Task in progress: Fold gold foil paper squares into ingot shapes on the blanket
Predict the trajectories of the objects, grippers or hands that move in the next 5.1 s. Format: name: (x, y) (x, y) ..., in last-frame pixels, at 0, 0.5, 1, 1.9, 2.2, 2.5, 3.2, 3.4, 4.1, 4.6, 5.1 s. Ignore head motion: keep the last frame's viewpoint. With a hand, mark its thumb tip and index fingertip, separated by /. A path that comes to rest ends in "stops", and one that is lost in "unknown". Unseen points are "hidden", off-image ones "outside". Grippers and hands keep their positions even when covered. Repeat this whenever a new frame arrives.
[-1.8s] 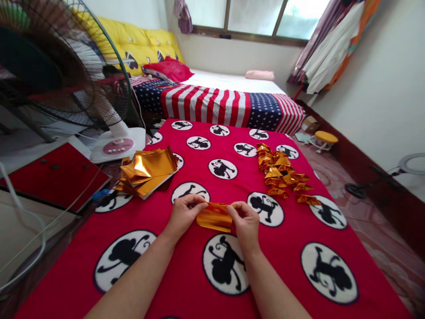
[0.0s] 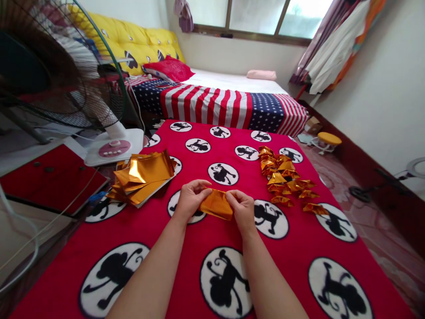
left hand: (214, 190)/(212, 186) (219, 197)/(218, 196) (219, 198)/(218, 197) (219, 197)/(218, 199) (219, 196)/(218, 199) (219, 196)/(217, 200) (219, 197)/(217, 196) (218, 196)/(216, 196) (218, 196)/(208, 198) (215, 195)/(211, 196) (218, 198)/(216, 197)

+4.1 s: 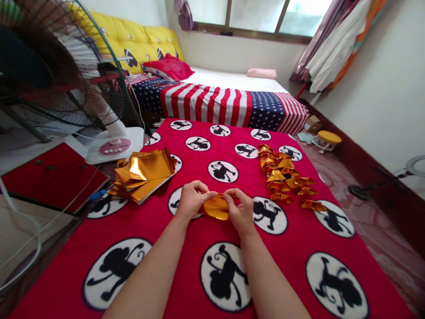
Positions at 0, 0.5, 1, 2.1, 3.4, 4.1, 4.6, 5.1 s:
gold foil paper sheet with white backing: (216, 206) (216, 206) (215, 205) (210, 204) (209, 181) (216, 205) (221, 192) (217, 197)
left hand: (218, 192)/(208, 194) (215, 192)/(211, 193) (218, 195)/(215, 194) (208, 190)/(208, 195) (208, 183)/(210, 184) (218, 195)/(222, 189) (214, 191)/(212, 174) (212, 191)/(209, 184)
right hand: (226, 195)/(224, 197) (229, 193)/(227, 195) (227, 194)/(226, 196) (230, 198)/(227, 200) (227, 197)/(221, 192) (233, 188)/(234, 180) (235, 190)/(237, 183) (231, 191)/(231, 189)

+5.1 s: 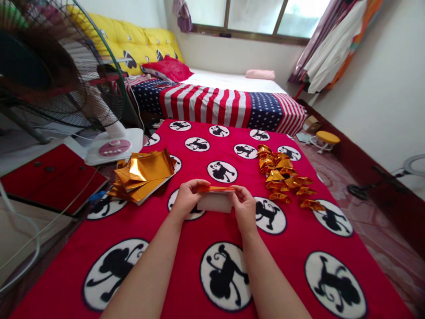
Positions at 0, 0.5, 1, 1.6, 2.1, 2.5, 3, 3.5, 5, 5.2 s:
gold foil paper sheet with white backing: (216, 198) (220, 197) (219, 196) (217, 194) (217, 188) stops
left hand: (211, 191)/(208, 185) (200, 179)/(201, 187) (213, 191)/(218, 189) (204, 193)/(216, 189) (204, 202)/(218, 193) (212, 190)/(215, 192) (210, 191)/(211, 191) (207, 189)/(207, 190) (208, 186)/(204, 186) (209, 187)/(203, 184)
right hand: (230, 192)/(230, 189) (236, 191)/(240, 192) (230, 192)/(234, 193) (234, 202)/(224, 192) (226, 199)/(223, 200) (230, 191)/(228, 196) (230, 192)/(230, 195) (229, 193)/(231, 196) (229, 191)/(231, 186) (229, 189)/(232, 184)

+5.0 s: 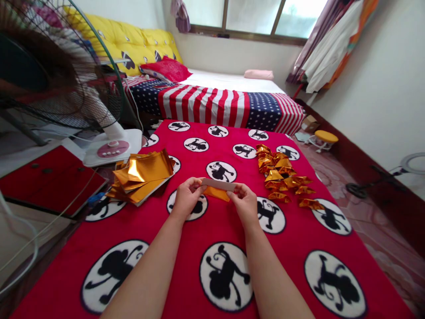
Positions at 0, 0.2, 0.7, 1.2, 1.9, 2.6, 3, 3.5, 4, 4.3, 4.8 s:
left hand: (207, 186)/(203, 187) (208, 187)/(202, 185) (215, 193)/(212, 180) (209, 186)/(208, 183) (208, 185)/(207, 181) (209, 186)/(208, 182) (209, 187)/(206, 181) (206, 192)/(205, 186) (206, 192)/(209, 186) (206, 192)/(207, 189) (211, 198)/(211, 194)
right hand: (228, 191)/(230, 186) (228, 189)/(231, 184) (231, 186)/(228, 193) (230, 188)/(233, 184) (227, 189)/(228, 190) (228, 189)/(236, 186) (228, 190)/(236, 185) (228, 194)/(230, 189) (229, 196)/(226, 185) (229, 195)/(226, 193) (217, 198)/(223, 198)

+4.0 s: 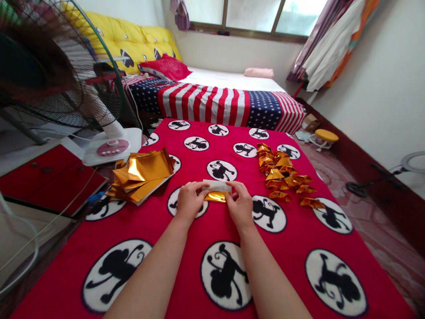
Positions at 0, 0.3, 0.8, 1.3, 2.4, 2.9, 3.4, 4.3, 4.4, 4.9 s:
left hand: (207, 191)/(210, 186) (207, 191)/(208, 189) (212, 197)/(212, 193) (207, 198)/(212, 192) (205, 198)/(212, 192) (203, 197)/(213, 193) (206, 196)/(210, 195) (249, 215)/(246, 191) (246, 213)/(241, 190) (228, 201)/(221, 184)
right hand: (229, 195)/(227, 184) (230, 195)/(226, 192) (217, 197)/(223, 197) (226, 201)/(223, 197) (225, 200)/(223, 197) (233, 203)/(224, 197) (188, 210)/(205, 185) (220, 214)/(220, 194) (218, 214)/(220, 193) (217, 213)/(224, 193)

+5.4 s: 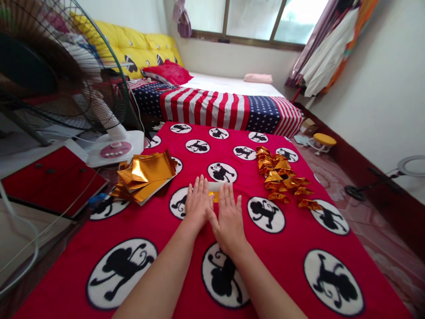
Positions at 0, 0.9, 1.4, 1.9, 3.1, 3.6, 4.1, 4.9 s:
left hand: (210, 194)/(207, 180) (202, 187)/(202, 175) (220, 199)/(214, 183) (208, 191)/(208, 179) (214, 194)/(217, 188) (214, 194)/(219, 191) stops
right hand: (208, 207)/(220, 187) (217, 210)/(227, 191) (220, 209)/(227, 191) (224, 197)/(234, 179) (226, 198)/(225, 191) (226, 198)/(220, 192) (222, 201)/(219, 194) (229, 201)/(222, 189)

